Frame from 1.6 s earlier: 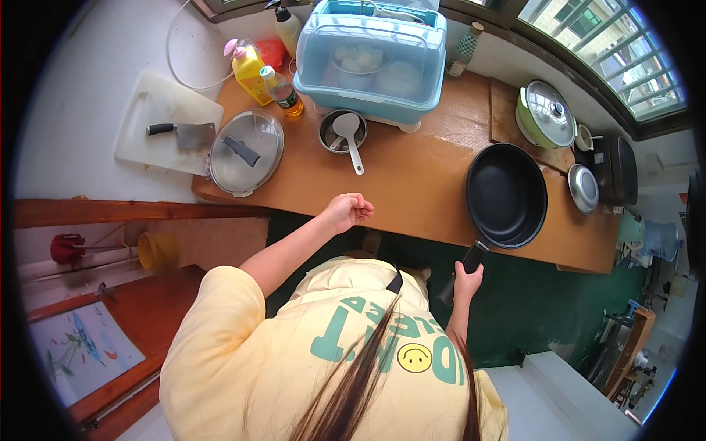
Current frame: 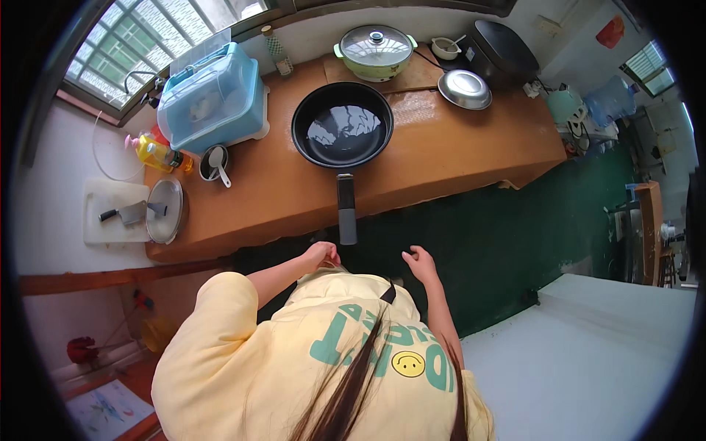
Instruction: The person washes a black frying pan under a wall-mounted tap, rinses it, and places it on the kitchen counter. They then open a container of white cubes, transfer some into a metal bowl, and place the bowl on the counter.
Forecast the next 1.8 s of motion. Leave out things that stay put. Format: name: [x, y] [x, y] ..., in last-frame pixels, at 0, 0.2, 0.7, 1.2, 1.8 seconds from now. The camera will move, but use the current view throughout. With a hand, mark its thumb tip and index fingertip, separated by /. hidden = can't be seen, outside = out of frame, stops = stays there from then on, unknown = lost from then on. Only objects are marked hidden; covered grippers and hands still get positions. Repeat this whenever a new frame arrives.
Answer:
left hand: [328, 254]/[329, 257] [383, 279]/[372, 286] [355, 284]/[335, 289] [248, 236]/[249, 247] [224, 238]/[220, 246]
right hand: [400, 253]/[410, 246] [425, 309]/[425, 307] [445, 303]/[446, 305] [365, 285]/[370, 287] [337, 282]/[341, 285]

